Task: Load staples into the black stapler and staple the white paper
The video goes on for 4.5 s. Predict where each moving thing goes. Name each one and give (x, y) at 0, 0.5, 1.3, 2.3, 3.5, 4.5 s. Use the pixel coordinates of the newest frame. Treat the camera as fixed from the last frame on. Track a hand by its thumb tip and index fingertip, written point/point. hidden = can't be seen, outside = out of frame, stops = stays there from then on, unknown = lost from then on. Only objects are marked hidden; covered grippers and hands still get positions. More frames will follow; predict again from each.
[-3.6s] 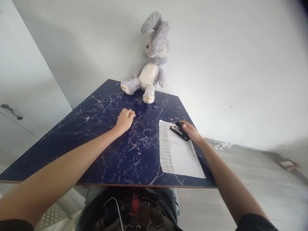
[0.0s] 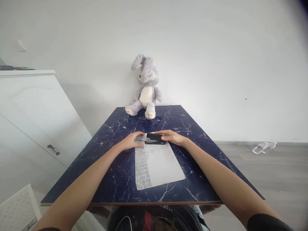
black stapler: (155, 139) (150, 135) (154, 138) stops
small silver strip of staples: (124, 127) (124, 127) (137, 128) hidden (144, 136) (144, 135)
left hand: (144, 147)/(145, 135) (142, 132)/(141, 132) (136, 127)/(131, 126) (127, 133)/(130, 129) (143, 136)/(143, 138) (143, 137)/(143, 136)
right hand: (161, 140)/(154, 135) (158, 137)/(150, 136) (155, 141)/(154, 137) (180, 126)/(178, 125) (155, 138)/(153, 134) (156, 139)/(152, 134)

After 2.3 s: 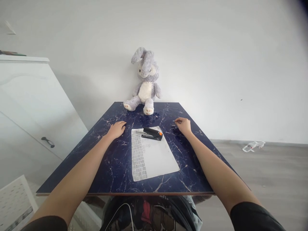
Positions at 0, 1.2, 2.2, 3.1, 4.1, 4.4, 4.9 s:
left hand: (125, 128)/(127, 124) (141, 131)/(140, 132) (141, 131)/(141, 131) (142, 133)/(141, 133) (138, 134)/(139, 132) (137, 135)/(138, 134) (142, 135)/(142, 133)
right hand: (177, 123)/(175, 121) (153, 133)/(150, 129) stops

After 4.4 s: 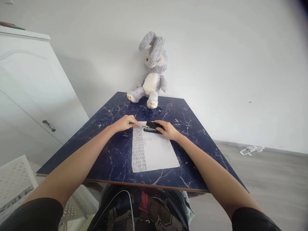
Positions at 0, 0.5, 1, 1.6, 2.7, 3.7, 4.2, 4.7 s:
black stapler: (154, 127) (153, 127) (155, 125) (167, 122) (164, 126) stops
white paper with patterned margin: (154, 147) (154, 147) (154, 147) (146, 151) (140, 160) (140, 162) stops
left hand: (139, 127)/(140, 127) (144, 127)/(145, 125) (146, 128)/(147, 124) (151, 137)/(156, 130) (150, 140)/(157, 133) (150, 135)/(155, 130) (151, 134)/(154, 132) (151, 135)/(157, 131)
right hand: (157, 128)/(153, 123) (156, 127)/(153, 123) (158, 125)/(155, 121) (170, 121)/(167, 118) (169, 126)/(164, 122) stops

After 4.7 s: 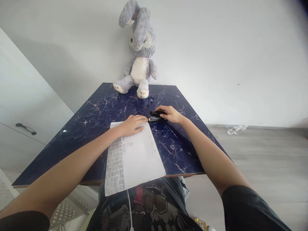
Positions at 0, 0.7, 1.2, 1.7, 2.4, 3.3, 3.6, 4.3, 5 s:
black stapler: (157, 116) (158, 116) (156, 116) (156, 117) (152, 117) (151, 117) (150, 118) (149, 118) (157, 115)
right hand: (161, 116)/(156, 112) (161, 116)/(155, 112) (159, 116)/(154, 113) (159, 117)/(155, 113) (150, 111)/(151, 117) (149, 112)/(151, 117) (149, 112)/(151, 117) (148, 115)/(150, 118) (157, 118)/(156, 114)

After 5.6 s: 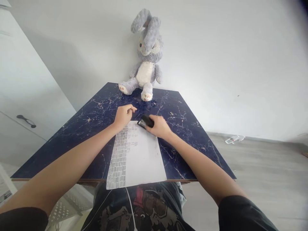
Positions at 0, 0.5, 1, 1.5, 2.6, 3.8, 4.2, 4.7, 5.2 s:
black stapler: (146, 123) (164, 127) (177, 124) (162, 124) (130, 121) (148, 121) (145, 126) stops
white paper with patterned margin: (137, 153) (156, 146) (168, 141) (156, 141) (126, 144) (137, 145) stops
left hand: (131, 112)/(137, 114) (132, 117)/(136, 120) (133, 118)/(136, 120) (111, 107)/(116, 107) (105, 104)/(106, 103) (132, 107)/(139, 113) (128, 105)/(140, 115) stops
right hand: (148, 125)/(151, 124) (164, 130)/(164, 126) (178, 110)/(175, 110) (152, 117)/(150, 111) (132, 127)/(129, 122) (153, 127)/(149, 119) (154, 126)/(148, 121) stops

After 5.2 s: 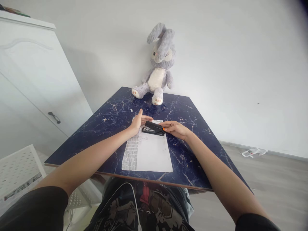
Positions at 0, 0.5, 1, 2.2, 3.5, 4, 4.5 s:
black stapler: (154, 128) (154, 128) (158, 123) (158, 126) stops
left hand: (141, 108)/(152, 119) (141, 108)/(151, 120) (144, 108)/(151, 117) (156, 118)/(151, 114) (133, 114)/(135, 111) (134, 111)/(136, 109) (142, 108)/(143, 109)
right hand: (165, 131)/(159, 125) (160, 132)/(156, 126) (163, 126)/(160, 120) (159, 130)/(159, 123) (191, 119)/(189, 115) (186, 121)/(183, 118) (168, 119)/(165, 116)

